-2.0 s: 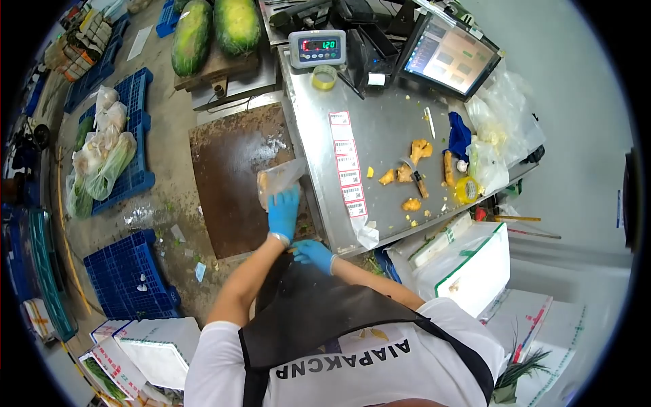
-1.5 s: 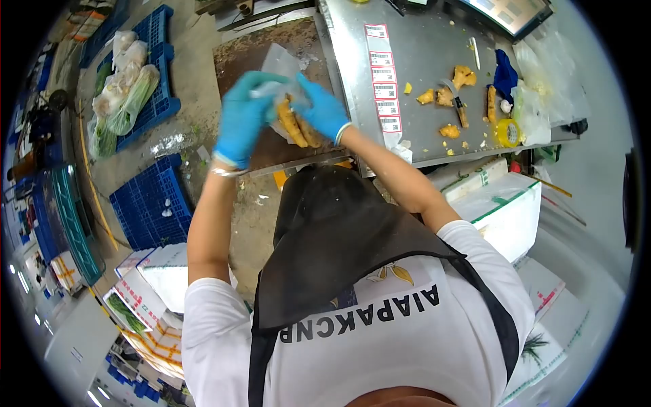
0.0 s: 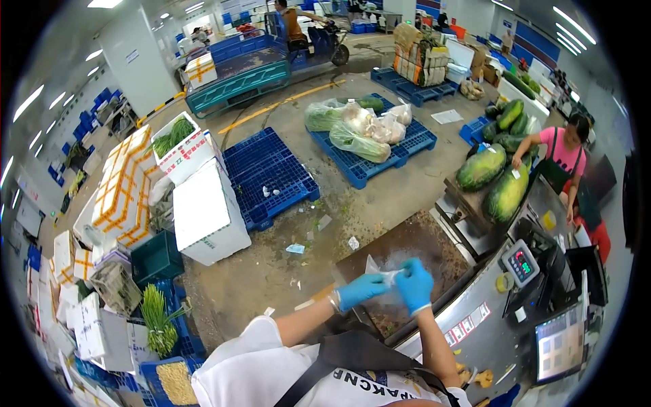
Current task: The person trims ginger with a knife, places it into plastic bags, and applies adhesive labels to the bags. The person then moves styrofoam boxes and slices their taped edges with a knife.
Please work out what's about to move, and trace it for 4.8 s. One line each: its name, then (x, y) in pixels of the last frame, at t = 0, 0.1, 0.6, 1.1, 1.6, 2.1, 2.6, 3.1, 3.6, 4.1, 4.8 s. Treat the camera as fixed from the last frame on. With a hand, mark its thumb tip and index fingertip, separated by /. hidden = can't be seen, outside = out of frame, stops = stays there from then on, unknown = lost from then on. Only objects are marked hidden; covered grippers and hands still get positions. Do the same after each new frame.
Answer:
knotted clear bag of ginger: (387, 282) (392, 289) (374, 299) (385, 316) (377, 284) stops
strip of red and white labels: (466, 326) (466, 326) (466, 326) (466, 326) (466, 326) (466, 326) (455, 341) (452, 338) (454, 333) (458, 327) (456, 328)
single adhesive label: (430, 356) (430, 356) (430, 356) (430, 356) (430, 356) (430, 356) (430, 356) (430, 356) (438, 348) (434, 348) (391, 280)
left hand: (387, 292)/(391, 288) (389, 305)/(389, 303) (375, 300)/(386, 279) (381, 332)/(373, 322) (400, 279)/(395, 278) (407, 315)/(405, 309) (423, 362)/(422, 362) (426, 355)/(425, 352) (425, 358)/(426, 357) (425, 353)/(428, 351) (376, 274)/(377, 262)
right hand: (403, 272)/(405, 268) (415, 265)/(416, 264) (384, 295)/(378, 296) (391, 296)/(390, 297) (430, 327)/(430, 321) (424, 376)/(427, 374) (428, 361)/(428, 360) (465, 362)/(465, 363) (435, 353)/(442, 352) (440, 344)/(446, 342) (385, 285)/(387, 278)

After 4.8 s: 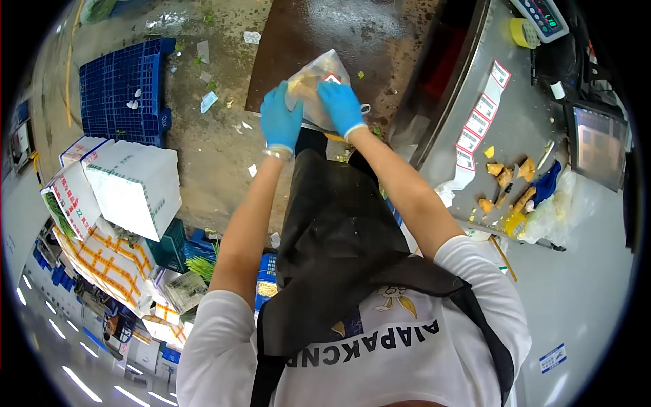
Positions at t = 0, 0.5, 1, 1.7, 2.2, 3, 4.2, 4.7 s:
clear plastic bag: hidden hidden hidden hidden hidden (464, 281) (501, 189) (522, 155)
small tapered ginger piece: (494, 169) (494, 169) (494, 169) (494, 169) (494, 169) (494, 169) (494, 169) (544, 191)
brownish ginger chunk: (505, 177) (505, 177) (505, 177) (505, 177) (505, 177) (505, 177) (505, 177) (541, 198)
left hand: (301, 102)/(287, 85) (304, 101)/(291, 94) outside (440, 207)/(434, 206) (425, 227)/(428, 222) (458, 270)/(455, 261) (488, 209)/(493, 184) (507, 189)/(509, 170)
right hand: (329, 98)/(324, 86) (314, 91)/(326, 66) (350, 151)/(367, 118) (409, 225)/(402, 221) (430, 203)/(428, 201) (454, 303)/(451, 300) (489, 208)/(498, 195) (544, 206)/(539, 196)

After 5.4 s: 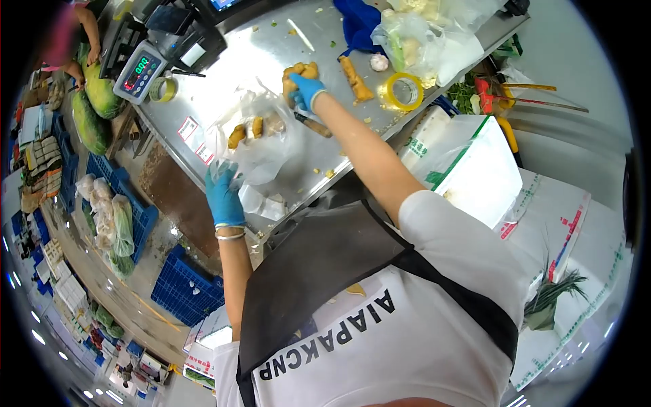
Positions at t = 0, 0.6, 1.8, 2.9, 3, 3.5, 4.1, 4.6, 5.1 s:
clear plastic bag: (255, 137) (257, 141) (168, 243) (211, 240) (211, 240) (211, 240) hidden hidden hidden
large branched ginger root: (298, 77) (266, 126) (167, 233) hidden hidden hidden hidden hidden hidden
large clear plastic box liner: (473, 171) (473, 171) (473, 171) (473, 171) (473, 171) (486, 238) (489, 319) outside outside
open white styrofoam box: (470, 171) (470, 171) (470, 171) (451, 209) (458, 222) (509, 260) (450, 228) (442, 230) (412, 322)
left hand: (231, 172)/(221, 160) (228, 166)/(218, 153) (158, 269)/(154, 262) (389, 245)/(385, 227) (407, 234)/(397, 220) (465, 283)/(465, 280) (403, 263)/(419, 245) (404, 253)/(413, 238) (388, 334)/(401, 322)
right hand: (290, 75)/(293, 87) (264, 115)/(271, 132) (158, 219)/(160, 218) (499, 233)/(505, 240) (496, 227)/(496, 227) (465, 290)/(476, 274) (485, 320)/(492, 319) outside outside

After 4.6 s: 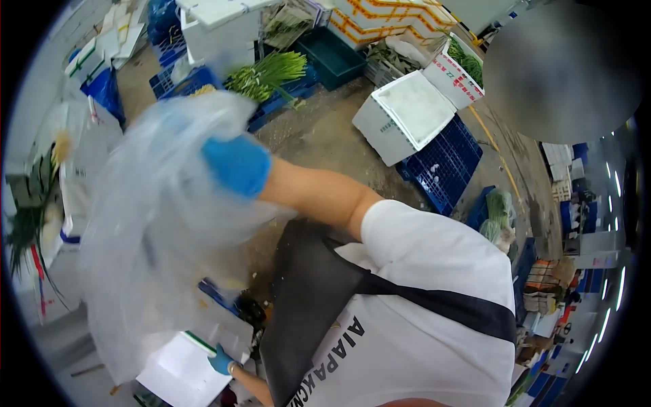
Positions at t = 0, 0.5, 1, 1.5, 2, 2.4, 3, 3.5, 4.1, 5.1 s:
large clear plastic box liner: (163, 219) (393, 36) (394, 8) (394, 8) hidden hidden hidden hidden hidden hidden
open white styrofoam box: (191, 364) (177, 270) (203, 112) (224, 15) outside hidden hidden hidden hidden hidden
left hand: (217, 344)/(212, 353) (206, 262)/(196, 291) (268, 153)/(252, 154) (270, 45)/(265, 29) (188, 41)/(181, 38) (199, 66)/(192, 68) (170, 173)/(163, 176) (138, 158)/(133, 158) (104, 97)/(104, 96) (104, 51)/(106, 52)
right hand: (198, 174)/(188, 156) (426, 16)/(422, 13) (333, 52)/(326, 53) (293, 38)/(289, 45) outside (166, 10)/(159, 19) (189, 80)/(193, 84) (250, 87)/(254, 88) (172, 25)/(177, 13) (180, 27)/(190, 17)

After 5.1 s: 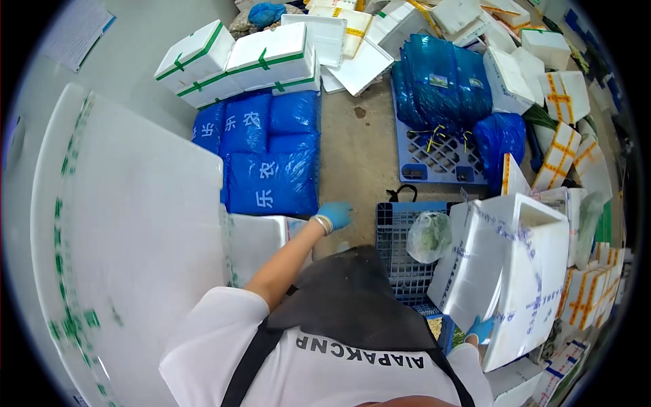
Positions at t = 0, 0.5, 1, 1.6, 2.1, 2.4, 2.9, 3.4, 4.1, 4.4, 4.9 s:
lidded styrofoam box with green tape: (270, 53) (270, 53) (270, 53) (270, 53) (270, 56) (282, 55) (291, 60) (300, 65) (303, 73) (304, 60) (295, 63)
left hand: (352, 220)/(351, 211) (323, 129)/(321, 129) (293, 89)/(291, 93) (297, 57)/(298, 62) (275, 64)/(285, 67) (248, 70)/(252, 74) unknown
right hand: (479, 318)/(496, 316) (461, 227)/(467, 232) (349, 30)/(351, 31) (287, 19)/(294, 18) (289, 30)/(299, 27) (313, 54)/(323, 57) (247, 40)/(247, 43) (249, 47)/(251, 50) (251, 53)/(252, 58) (245, 38)/(247, 42) (233, 19)/(234, 23)

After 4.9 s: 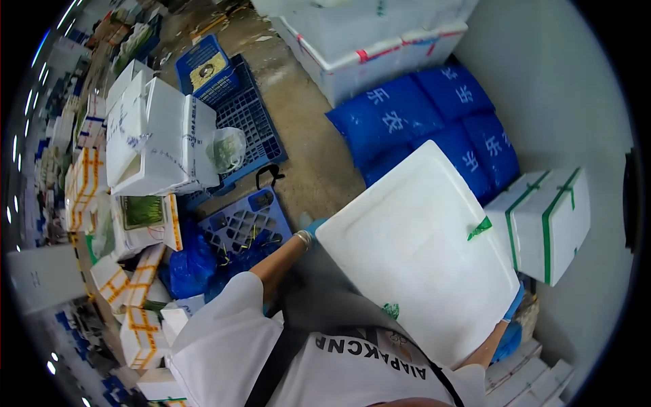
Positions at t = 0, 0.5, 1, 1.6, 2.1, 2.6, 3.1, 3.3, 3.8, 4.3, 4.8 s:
lidded styrofoam box with green tape: (419, 254) (309, 162) (230, 142) (195, 89) (186, 46) (182, 32) (179, 15) (190, 10) outside outside outside
right hand: (526, 269)/(522, 262) (405, 107)/(394, 101) (235, 30)/(230, 35) (182, 24)/(180, 29) (177, 7)/(176, 12) outside outside outside outside outside outside

